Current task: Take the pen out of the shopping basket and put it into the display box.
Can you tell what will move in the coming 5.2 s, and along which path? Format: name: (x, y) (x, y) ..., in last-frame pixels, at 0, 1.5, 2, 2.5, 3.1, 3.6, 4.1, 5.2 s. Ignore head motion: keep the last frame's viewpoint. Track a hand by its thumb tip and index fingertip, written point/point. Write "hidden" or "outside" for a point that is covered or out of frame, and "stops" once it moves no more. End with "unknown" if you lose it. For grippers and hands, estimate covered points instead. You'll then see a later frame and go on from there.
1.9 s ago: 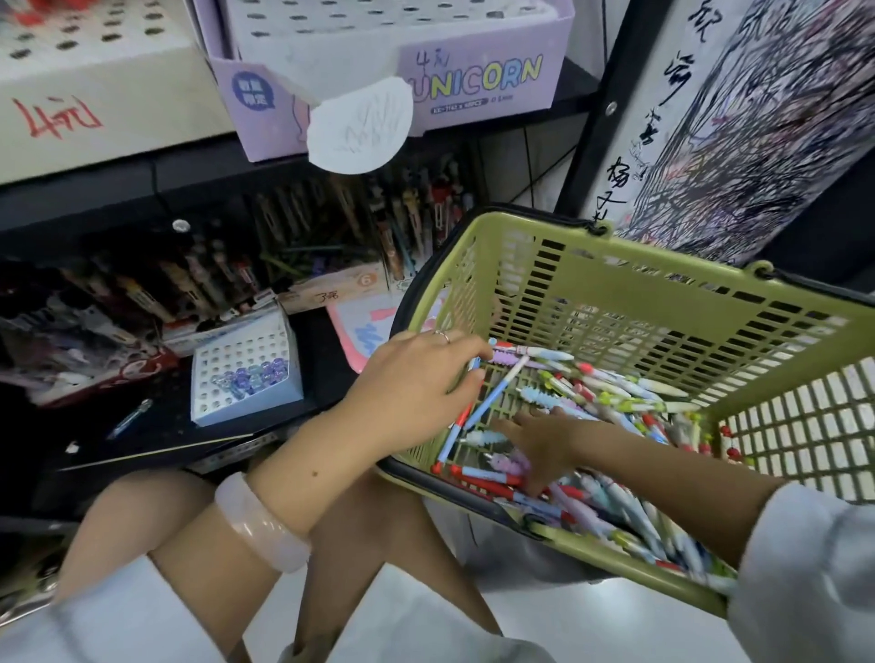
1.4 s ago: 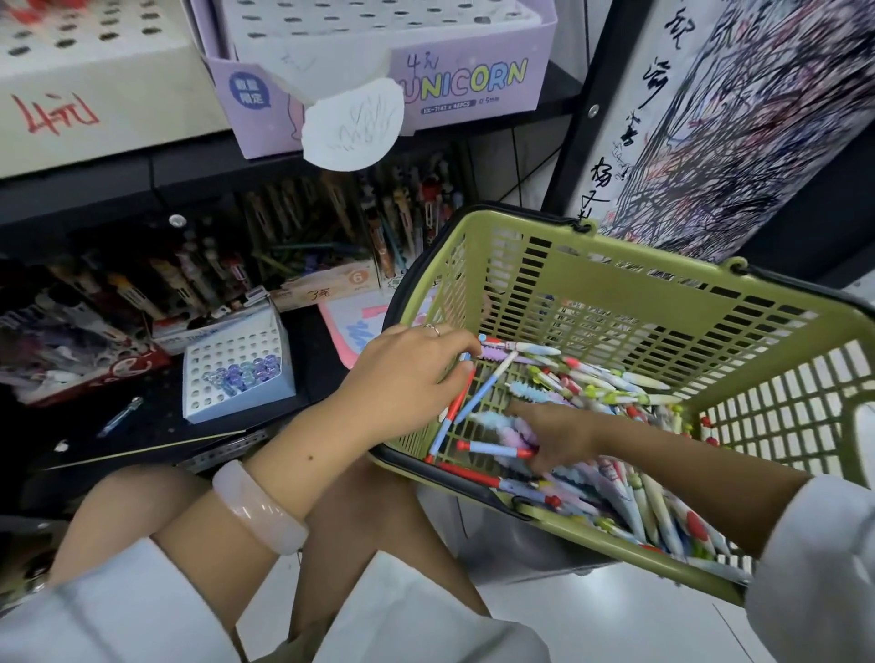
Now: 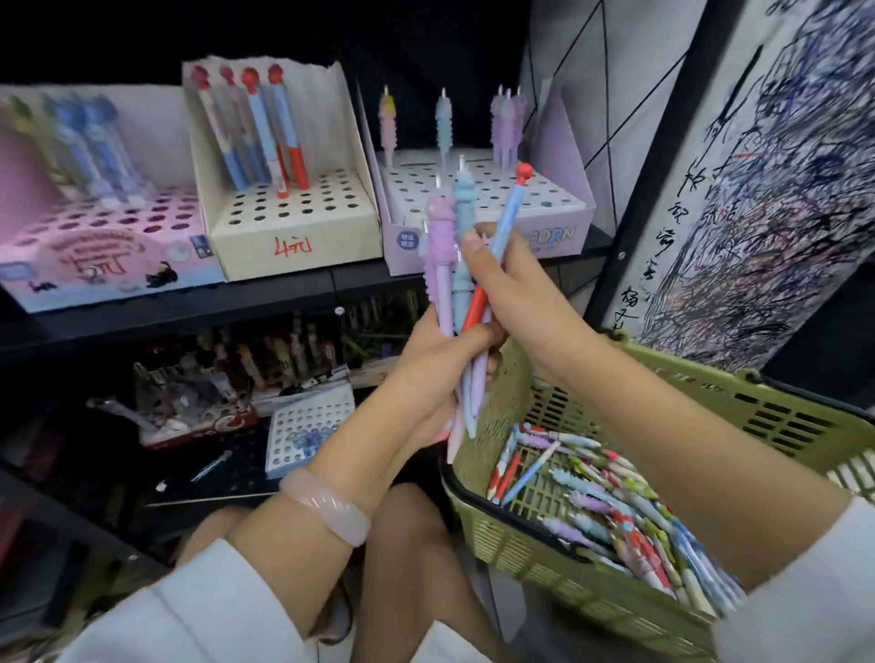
red and blue pen: (498, 246) (296, 98) (288, 132) (288, 125) (289, 116) stops
purple unicorn pen: hidden (171, 217) (178, 205) (271, 155) (544, 35) (537, 78) (527, 109) (521, 80)
blue unicorn pen: (463, 246) (158, 148) (157, 134) (253, 92) (401, 38) (393, 47) (395, 51) (472, 110)
blue unicorn pen: hidden (199, 250) (205, 240) (287, 203) (406, 155) (404, 158) (404, 162) (403, 168)
purple unicorn pen: (442, 267) (136, 193) (137, 184) (229, 145) (385, 81) (379, 88) (379, 91) (380, 97)
pink unicorn pen: (457, 431) (205, 355) (212, 348) (285, 315) (381, 247) stops
left hand: (495, 334)/(500, 307) (229, 244)/(216, 241) (232, 231)/(227, 236) (305, 182)/(313, 187) (426, 128)/(420, 126) (425, 129)/(424, 132) (427, 132)/(424, 140) (425, 137)/(425, 151)
right hand: (461, 231)/(456, 235) (281, 60)/(289, 84) (277, 139)/(295, 166) (301, 146)/(295, 158) (554, 19)/(555, 22) (541, 64)/(545, 70) (535, 110)/(539, 115) (467, 93)/(480, 88)

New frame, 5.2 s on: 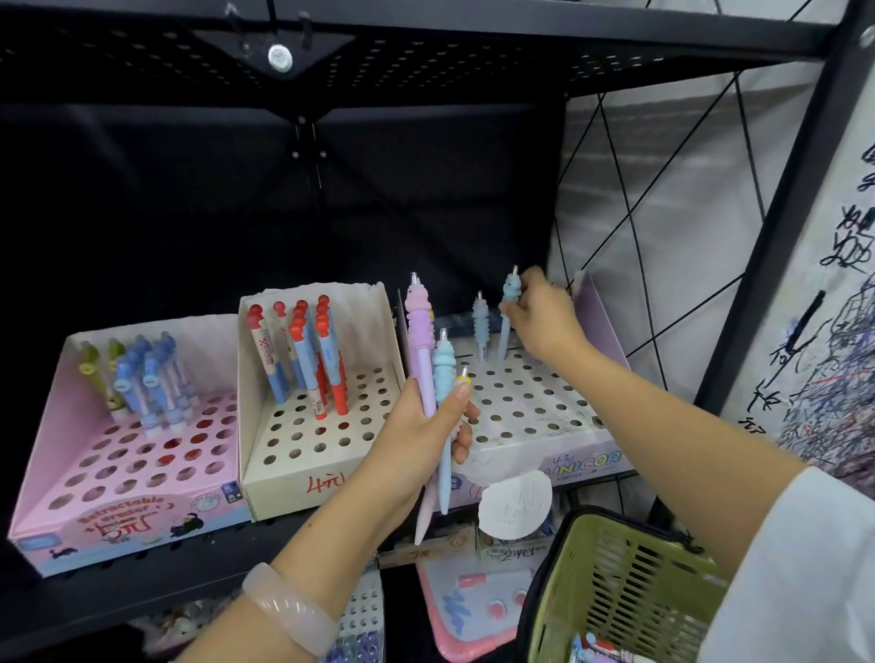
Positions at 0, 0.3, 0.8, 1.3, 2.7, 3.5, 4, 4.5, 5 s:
blue unicorn pen: (444, 403) (443, 405) (440, 405) (458, 338) hidden (518, 322) stops
purple unicorn pen: (421, 342) (420, 345) (414, 348) (409, 349) (430, 347) (555, 323) (558, 333) stops
purple unicorn pen with blue head: hidden hidden hidden (425, 352) (448, 361) (449, 366) (444, 366) (462, 358) (592, 312)
pink unicorn pen: (428, 507) (424, 505) (424, 507) (432, 483) (434, 475) (437, 476) (437, 478) (437, 488) (431, 410)
left hand: (467, 380)/(467, 389) (468, 380)/(471, 385) (464, 379)/(468, 383) (453, 372)/(463, 381) (469, 381)/(480, 392) (464, 381)/(479, 388) (461, 381)/(477, 386) (475, 380)/(489, 384) (439, 362)/(443, 333)
right hand: (503, 298)/(515, 290) (495, 300)/(506, 296) (468, 304)/(461, 324) (458, 304)/(447, 316) (427, 316)/(419, 316) (553, 309)/(557, 300) (560, 328)/(568, 332) (458, 329)/(456, 339) (589, 284)/(595, 267)

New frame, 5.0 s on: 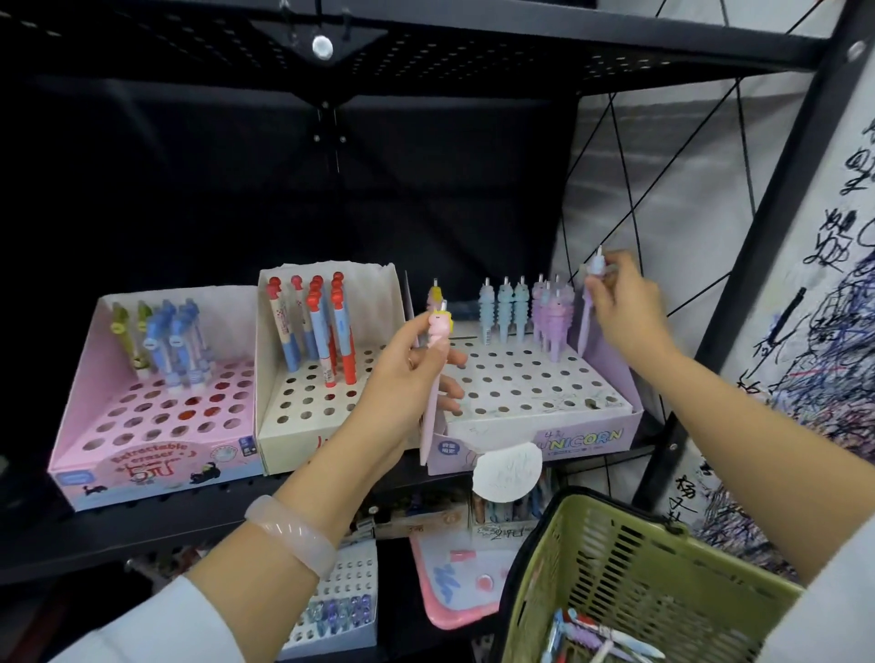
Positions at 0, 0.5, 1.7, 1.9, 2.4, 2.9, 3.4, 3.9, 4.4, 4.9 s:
purple unicorn pen with blue head: (591, 301) (574, 310) (574, 320) stops
pink unicorn pen: (435, 380) (392, 367) (465, 288) (460, 287) (454, 301) (451, 311) stops
left hand: (445, 336)/(449, 311) (395, 335)/(405, 322) (394, 336)/(399, 306) (394, 341)/(399, 312) (391, 351)/(398, 321) (380, 350)/(385, 319) (511, 592)/(530, 586) outside/(601, 659) outside outside
right hand: (589, 274)/(596, 259) (570, 298)/(584, 288) (461, 260)/(470, 266) (454, 258)/(464, 263) (446, 285)/(458, 289) (458, 307)/(461, 284) (548, 539)/(536, 554) outside outside outside

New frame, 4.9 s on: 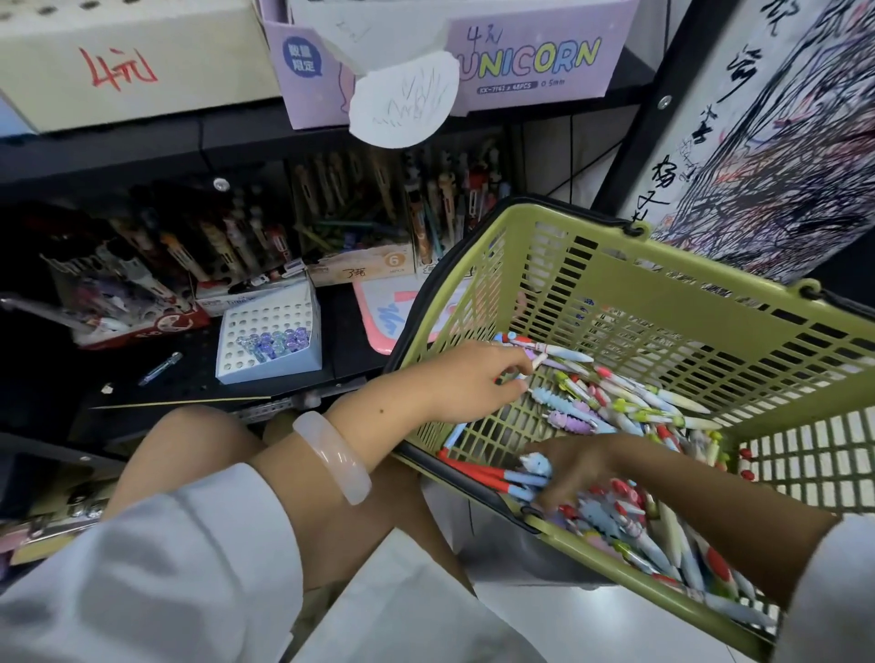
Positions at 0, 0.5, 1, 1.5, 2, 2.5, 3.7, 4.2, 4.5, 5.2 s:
red and blue pen: (499, 474) (550, 363) (519, 229) (473, 221) (243, 65) outside outside outside outside outside
blue unicorn pen: (539, 466) (606, 392) (603, 263) (588, 161) outside outside outside outside stops
purple unicorn pen: hidden hidden (632, 371) (515, 296) (366, 81) outside outside outside outside outside
blue unicorn pen: hidden hidden (657, 357) (532, 231) (291, 124) (239, 67) (172, 27) (184, 17) outside outside
left hand: (527, 377)/(532, 368) (529, 346)/(537, 338) (486, 274)/(496, 200) (515, 217)/(535, 267) (326, 109)/(336, 118) outside outside outside outside outside
right hand: (526, 506)/(518, 472) (561, 394)/(564, 388) (538, 279)/(557, 287) (512, 114)/(505, 136) outside outside outside outside outside outside

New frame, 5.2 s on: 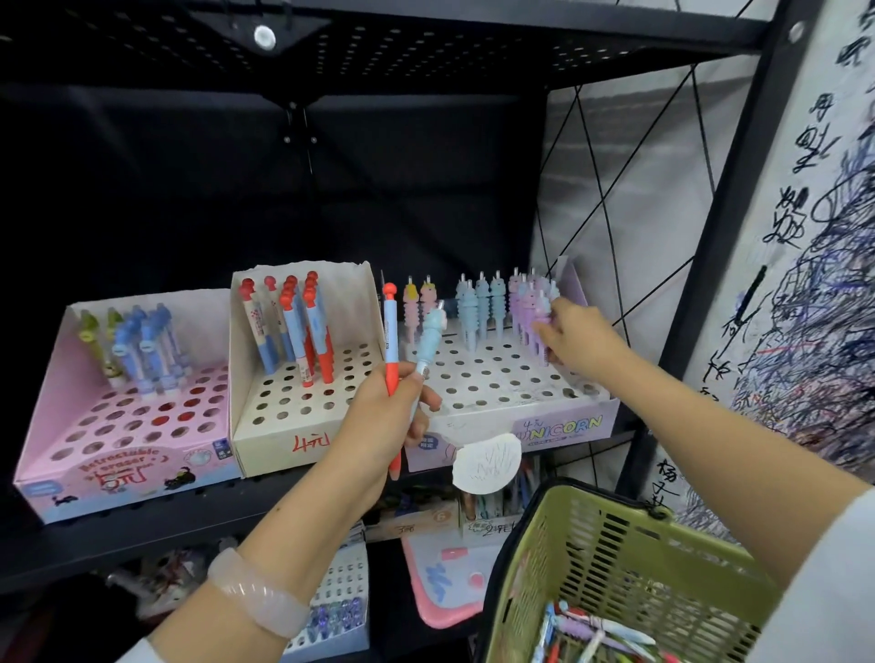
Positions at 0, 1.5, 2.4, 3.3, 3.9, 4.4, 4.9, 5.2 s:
red and blue pen: (392, 372) (368, 380) (354, 299) (295, 348) stops
blue unicorn pen: (427, 353) (489, 297) (486, 311) stops
left hand: (415, 371)/(428, 371) (369, 377)/(381, 374) (271, 383)/(283, 353) (231, 430)/(242, 405) (555, 582)/(574, 568) (586, 627)/(602, 621) stops
right hand: (538, 322)/(549, 321) (488, 294)/(500, 296) (351, 282)/(347, 296) (294, 371)/(304, 364) (604, 593)/(591, 574) outside outside outside

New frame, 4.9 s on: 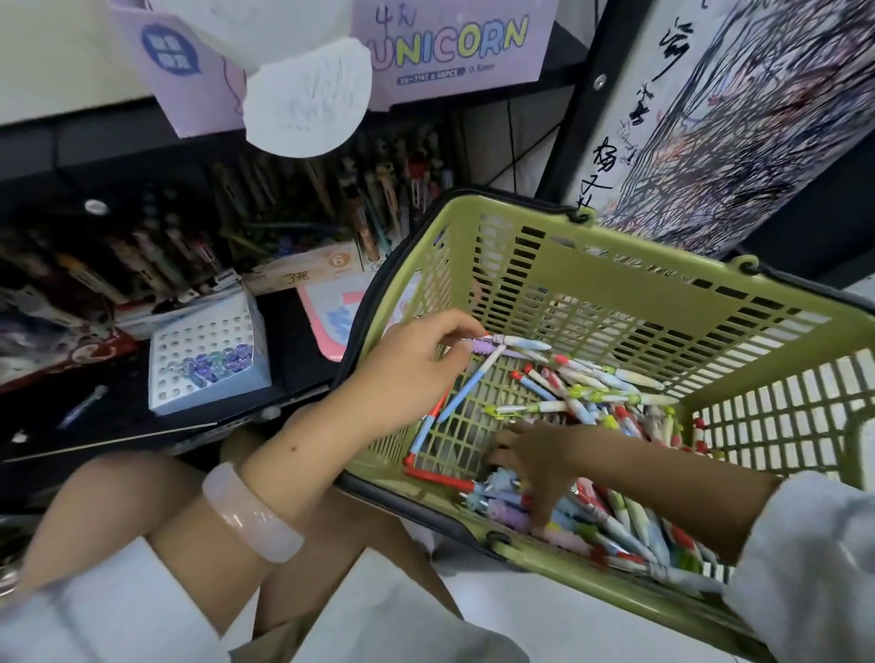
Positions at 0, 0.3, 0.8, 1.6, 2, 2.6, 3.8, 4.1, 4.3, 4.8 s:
blue unicorn pen: hidden hidden hidden (542, 273) (494, 136) outside outside outside outside outside
bunch of pastel unicorn pens: hidden hidden (520, 477) (536, 346) (447, 246) (51, 94) outside outside outside outside
left hand: (471, 336)/(491, 329) (471, 340)/(493, 333) (468, 342)/(491, 338) (571, 387)/(523, 300) (473, 233)/(470, 212) (50, 26)/(112, 74) outside outside outside outside
right hand: (528, 525)/(476, 451) (541, 517)/(501, 467) (553, 502)/(515, 464) (505, 317)/(513, 315) (401, 106)/(402, 100) outside outside outside outside outside

